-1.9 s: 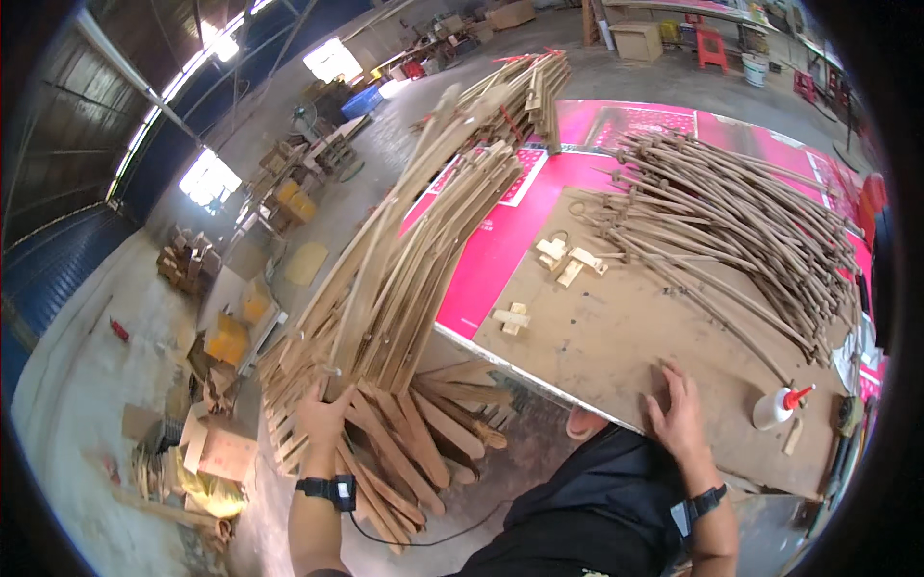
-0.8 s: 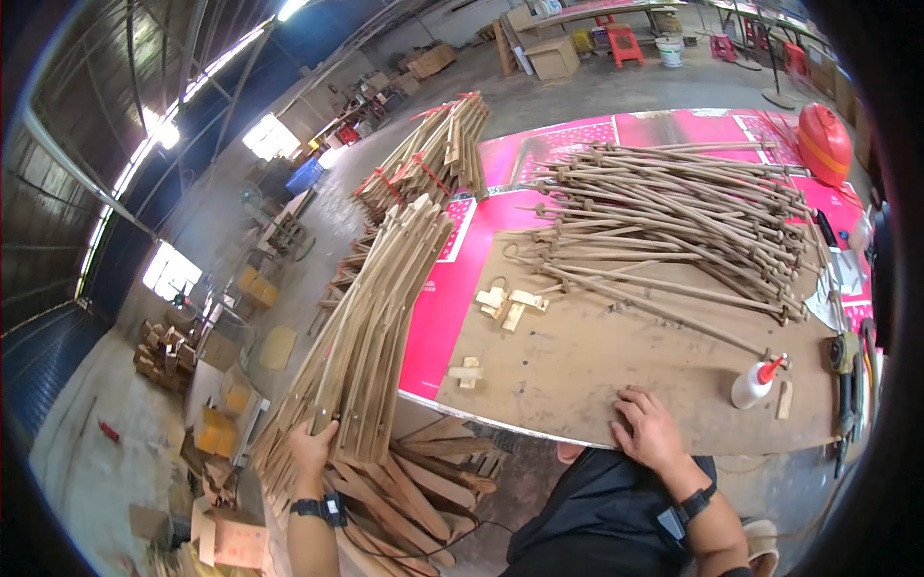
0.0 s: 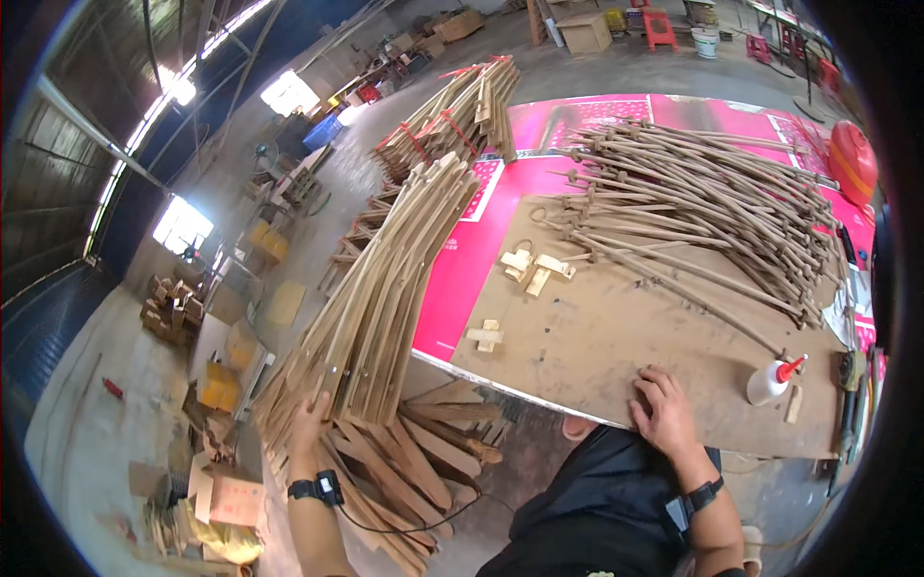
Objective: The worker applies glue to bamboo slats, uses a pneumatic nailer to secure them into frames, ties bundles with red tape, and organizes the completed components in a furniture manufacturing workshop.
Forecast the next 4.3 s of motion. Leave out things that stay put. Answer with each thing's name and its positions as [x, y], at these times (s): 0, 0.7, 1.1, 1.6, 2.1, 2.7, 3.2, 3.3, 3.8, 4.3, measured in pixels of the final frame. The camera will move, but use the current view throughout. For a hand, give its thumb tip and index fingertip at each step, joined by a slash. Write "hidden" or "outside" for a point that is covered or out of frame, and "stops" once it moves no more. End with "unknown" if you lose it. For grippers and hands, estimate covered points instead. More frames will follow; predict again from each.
crossed wooden slat frame: [375, 260] [361, 279] [379, 268] stops
left hand: [327, 396]/[322, 391] [315, 404]/[323, 390] [316, 413]/[333, 399] [322, 419]/[331, 398] [386, 406]/[362, 400] [368, 407]/[326, 410] [488, 382]/[449, 356] [495, 381]/[459, 355] [476, 420]/[450, 398] [689, 447]/[696, 383]
right hand: [636, 406]/[641, 385] [640, 400]/[642, 381] [644, 396]/[646, 378] [649, 395]/[651, 378] [649, 393]/[650, 377] [633, 397]/[635, 380] [620, 395]/[626, 379] [617, 393]/[624, 378] [656, 461]/[656, 452] [848, 295]/[852, 289]

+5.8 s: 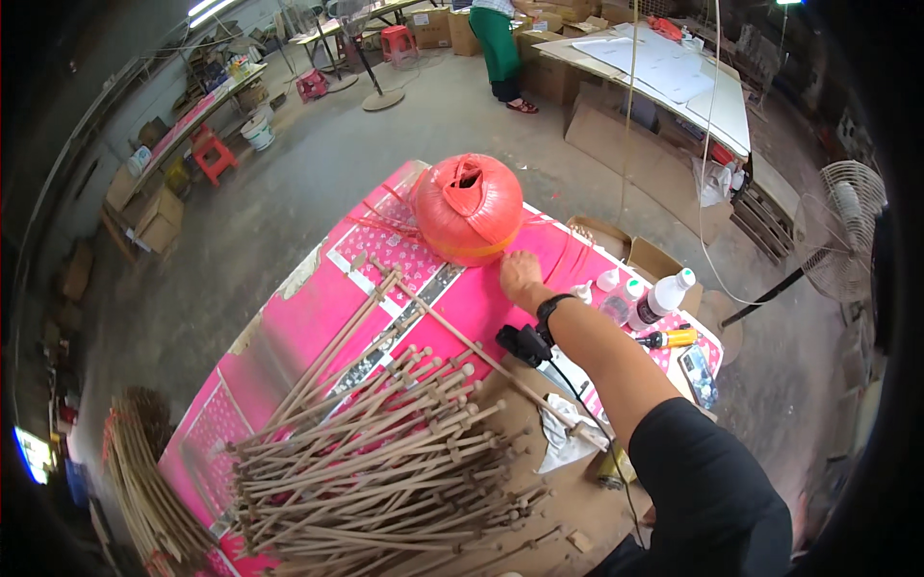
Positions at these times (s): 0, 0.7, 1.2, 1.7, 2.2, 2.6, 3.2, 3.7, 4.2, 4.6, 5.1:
red plastic tie strip: [556, 260] [488, 369] outside outside outside hidden hidden outside outside outside outside
red plastic tie strip: [566, 268] [523, 390] outside outside outside outside hidden hidden hidden outside hidden
left hand: outside/[495, 574] outside/[495, 567] outside outside unknown
right hand: [506, 269]/[508, 264] [467, 366]/[477, 375] outside unknown

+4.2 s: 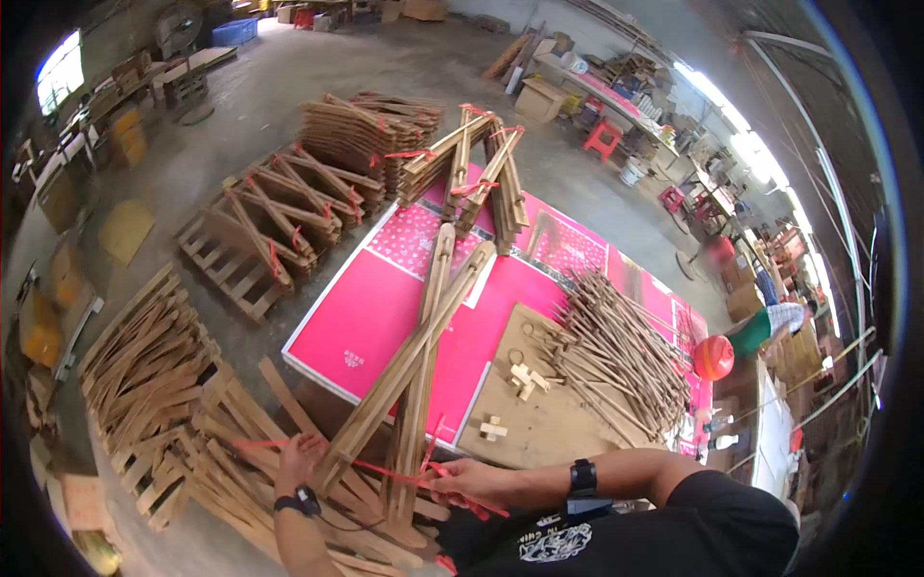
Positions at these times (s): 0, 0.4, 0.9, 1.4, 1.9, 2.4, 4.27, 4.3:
red plastic tie strip: [361, 464] [368, 458] [356, 460] [335, 447] [361, 445] [340, 450] stops
red plastic tie strip: [440, 470] [466, 461] [443, 479] [441, 470] [420, 480] [413, 475] [383, 443] [382, 442]
left hand: [296, 434]/[310, 434] [288, 416]/[300, 423] [270, 410]/[281, 411] [260, 416]/[274, 414] [361, 462]/[361, 442] [343, 462]/[350, 458] [300, 427]/[309, 430] [298, 425]/[307, 428]
right hand: [425, 486]/[419, 491] [447, 469]/[436, 472] [412, 476]/[418, 489] [398, 470]/[409, 479] [355, 457]/[362, 467] [357, 457]/[362, 454] [383, 469]/[383, 462] [384, 470]/[383, 462]

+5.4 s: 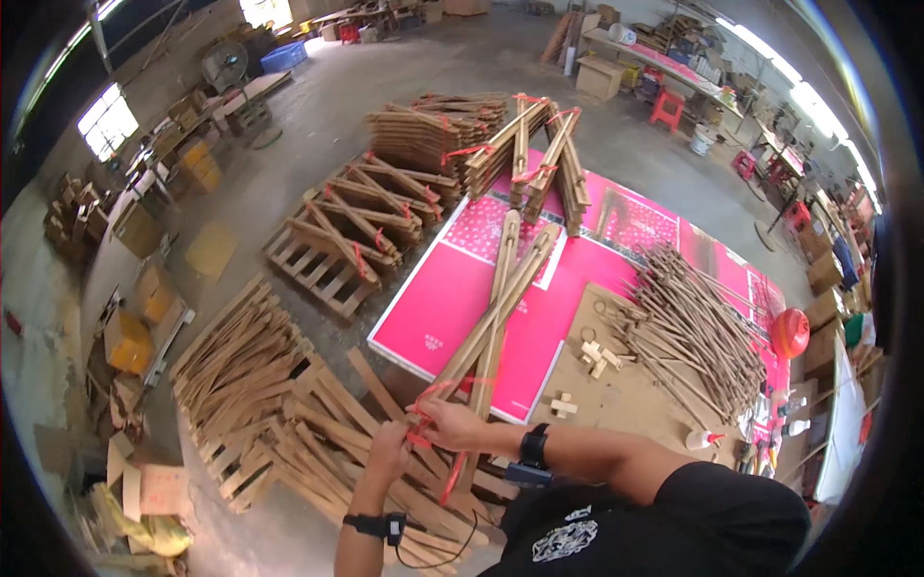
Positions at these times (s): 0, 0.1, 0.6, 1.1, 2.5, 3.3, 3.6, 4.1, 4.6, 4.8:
crossed wooden slat frame: [495, 310] [495, 310] [495, 310] [495, 310] [495, 310] [493, 313] [482, 343] [451, 359] stops
stack of crossed wooden slat frames: [495, 317] [495, 317] [495, 317] [495, 317] [495, 317] [493, 322] [482, 352] [463, 372] stops
red plastic tie strip: [422, 426] [417, 429] [414, 450] [404, 440] [353, 467] stops
red plastic tie strip: [459, 433] [449, 415] [440, 429] [434, 398] [669, 364] [644, 385] [625, 385] [576, 410] [264, 486] [392, 495]
left hand: [416, 436]/[414, 433] [414, 434]/[414, 430] [405, 442]/[404, 439] [405, 442]/[401, 429] [428, 479]/[418, 473] [484, 466]/[475, 458] [462, 483]/[453, 476] [455, 477]/[449, 469] [471, 470]/[465, 462] [474, 471]/[468, 463]
right hand: [420, 423]/[420, 419] [426, 432]/[427, 427] [435, 456]/[439, 452] [415, 436]/[411, 429] [699, 357]/[691, 367] [655, 385]/[651, 397] [632, 391]/[630, 402] [564, 406]/[557, 411] outside outside/[473, 570]

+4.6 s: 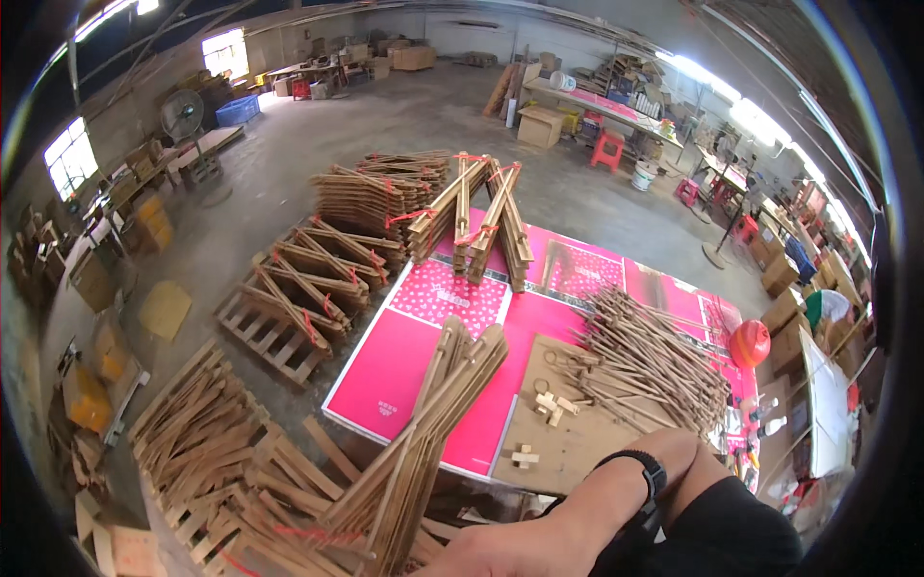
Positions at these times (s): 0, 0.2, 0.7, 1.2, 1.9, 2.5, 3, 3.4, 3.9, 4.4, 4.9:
crossed wooden slat frame: [410, 427] [412, 428] [411, 423] [411, 423] [411, 423] [411, 423] [411, 423] [415, 417] [419, 415] [437, 397] [424, 396]
stack of crossed wooden slat frames: [424, 436] [425, 436] [423, 431] [423, 431] [423, 431] [423, 431] [423, 431] [429, 430] [425, 430] [437, 416] [426, 418]
red plastic tie strip: [245, 565] [365, 567] [417, 481] [444, 500] [453, 508] [452, 439] [477, 347] [477, 378] [460, 365] [467, 359] [453, 375]
left hand: [441, 529]/[434, 522] [445, 529]/[438, 522] [456, 533]/[451, 525] [487, 533]/[493, 517] [414, 506]/[433, 509] [421, 423]/[440, 434] [449, 325]/[455, 332] [471, 337]/[468, 356] [469, 346]/[458, 374] [477, 341]/[466, 369] [450, 346]/[445, 362]
right hand: outside outside [501, 518]/[500, 509] [502, 523]/[502, 516] [523, 511]/[525, 508] [517, 431]/[520, 443] [496, 348]/[495, 357] [480, 390]/[472, 398] [478, 386]/[454, 399] [482, 375]/[456, 387] [470, 399]/[458, 408]

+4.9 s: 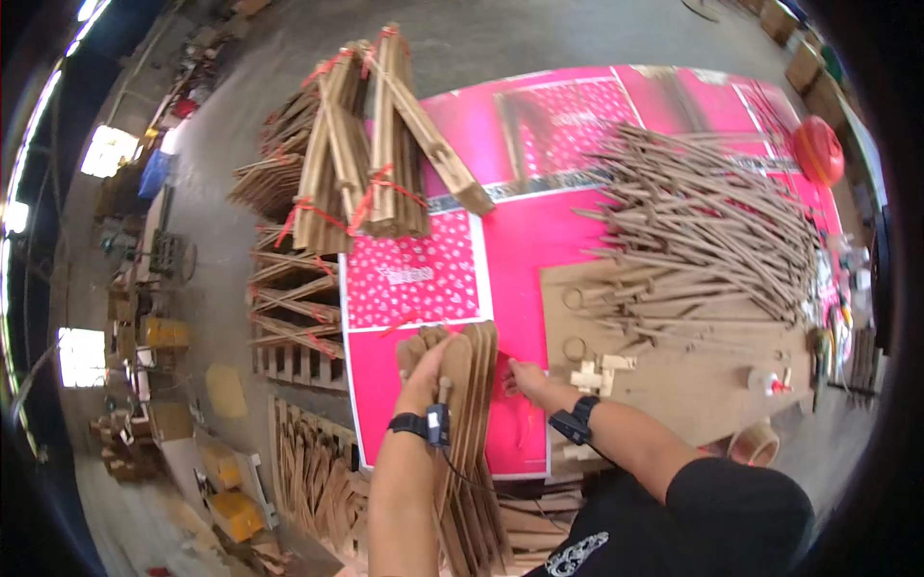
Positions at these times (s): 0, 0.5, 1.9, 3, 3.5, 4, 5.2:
crossed wooden slat frame: [443, 440] [467, 446] stops
red plastic tie strip: [484, 346] [471, 342] [482, 394] [493, 403] [478, 393] [475, 377] [528, 366]
left hand: [457, 332]/[465, 342] [451, 329]/[462, 331] [459, 397]/[463, 383] [480, 401]/[485, 393] [461, 404]/[459, 400] [433, 381]/[438, 378] [510, 356]/[517, 349]
right hand: [518, 355]/[509, 368] [505, 383]/[509, 401] [524, 428]/[536, 419] [486, 382]/[483, 389] [489, 374]/[480, 382] [511, 360]/[500, 368] [537, 364]/[542, 372]

